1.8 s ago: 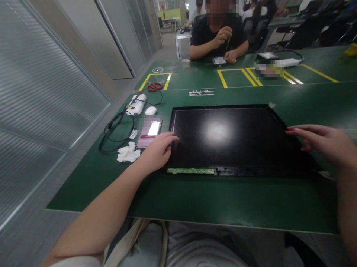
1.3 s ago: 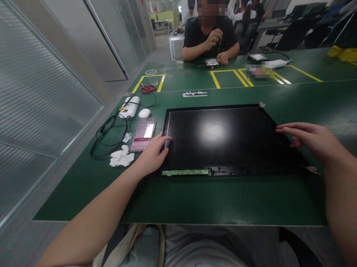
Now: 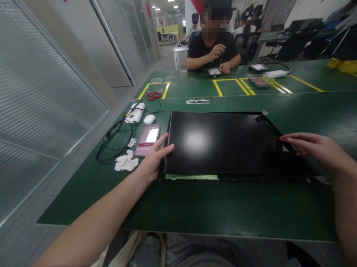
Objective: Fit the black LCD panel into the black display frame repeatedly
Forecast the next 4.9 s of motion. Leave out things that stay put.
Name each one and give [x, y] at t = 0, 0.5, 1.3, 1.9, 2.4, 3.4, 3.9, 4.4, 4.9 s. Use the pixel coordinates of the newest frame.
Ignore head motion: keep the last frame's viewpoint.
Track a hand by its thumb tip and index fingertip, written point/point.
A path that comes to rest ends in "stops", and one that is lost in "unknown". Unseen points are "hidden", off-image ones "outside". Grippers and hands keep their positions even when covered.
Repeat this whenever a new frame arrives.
black LCD panel: [225, 142] [224, 144] [223, 143] [229, 133] [229, 132] [236, 135] [240, 136] [288, 117] [344, 116]
left hand: [175, 145]/[168, 134] [182, 154]/[178, 138] [181, 154]/[177, 129] [181, 156]/[172, 124] [175, 151]/[160, 121] [180, 154]/[169, 124] [171, 146]/[168, 125] [180, 155]/[181, 139] [186, 165]/[191, 155]
right hand: [285, 141]/[283, 140] [284, 140]/[281, 139] [288, 137]/[285, 135] [301, 130]/[294, 133] unknown

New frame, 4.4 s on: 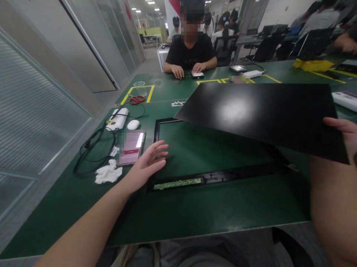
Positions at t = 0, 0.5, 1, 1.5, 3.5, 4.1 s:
black LCD panel: [265, 113] [308, 109] [301, 115] [291, 115] [298, 108] [255, 111]
left hand: [165, 160]/[166, 143] [172, 169]/[177, 158] [174, 189]/[182, 177] [173, 185]/[179, 174] [173, 177]/[178, 167] [152, 143]/[160, 142]
right hand: [323, 125]/[327, 117] [341, 123]/[344, 126] [318, 124]/[323, 124] [308, 133]/[313, 128] [333, 121]/[339, 122] [325, 118]/[318, 108]

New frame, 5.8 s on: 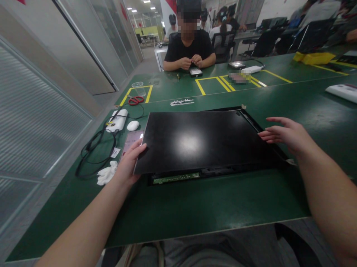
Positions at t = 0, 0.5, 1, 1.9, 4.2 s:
left hand: [150, 146]/[150, 139] [153, 145]/[154, 138] [154, 147]/[157, 138] [157, 155]/[161, 137] [162, 154]/[161, 138]
right hand: [265, 131]/[264, 120] [268, 130]/[266, 121] [268, 131]/[262, 127] [264, 132]/[261, 129] [263, 131]/[260, 129]

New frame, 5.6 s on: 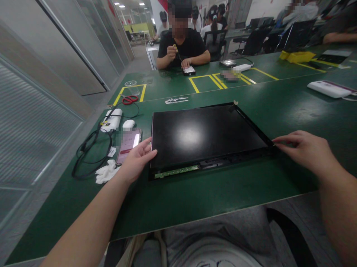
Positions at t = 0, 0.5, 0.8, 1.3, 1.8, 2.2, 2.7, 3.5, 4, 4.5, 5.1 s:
right hand: [274, 143]/[274, 142] [269, 145]/[267, 142] [272, 145]/[268, 139] [270, 146]/[267, 142] [270, 147]/[271, 147] [271, 149]/[272, 149] [270, 150]/[274, 149] [270, 143]/[273, 146] [271, 137]/[275, 143] [276, 151]/[272, 150] [268, 148]/[275, 147]

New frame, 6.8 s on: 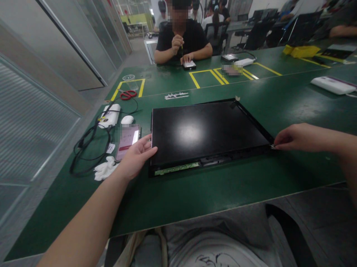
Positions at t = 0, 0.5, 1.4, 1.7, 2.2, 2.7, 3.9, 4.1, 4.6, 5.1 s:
right hand: [274, 147]/[275, 149] [271, 148]/[280, 151] [272, 147]/[280, 149] [275, 148]/[280, 149] [275, 147]/[279, 141] [276, 135]/[273, 130] [280, 146]/[276, 145] [282, 143]/[278, 144] [277, 140]/[278, 139] [279, 143]/[277, 146]

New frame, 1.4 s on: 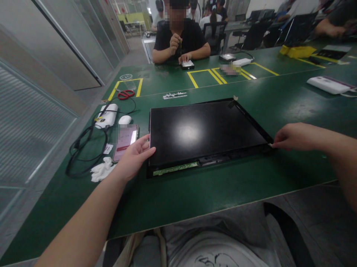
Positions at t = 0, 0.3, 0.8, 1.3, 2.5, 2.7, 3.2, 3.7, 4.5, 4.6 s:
right hand: [270, 146]/[277, 148] [273, 147]/[277, 148] [273, 146]/[276, 140] [273, 134]/[270, 130] [277, 145]/[273, 144] [279, 142]/[275, 143] [275, 140]/[275, 139] [276, 142]/[274, 145] stops

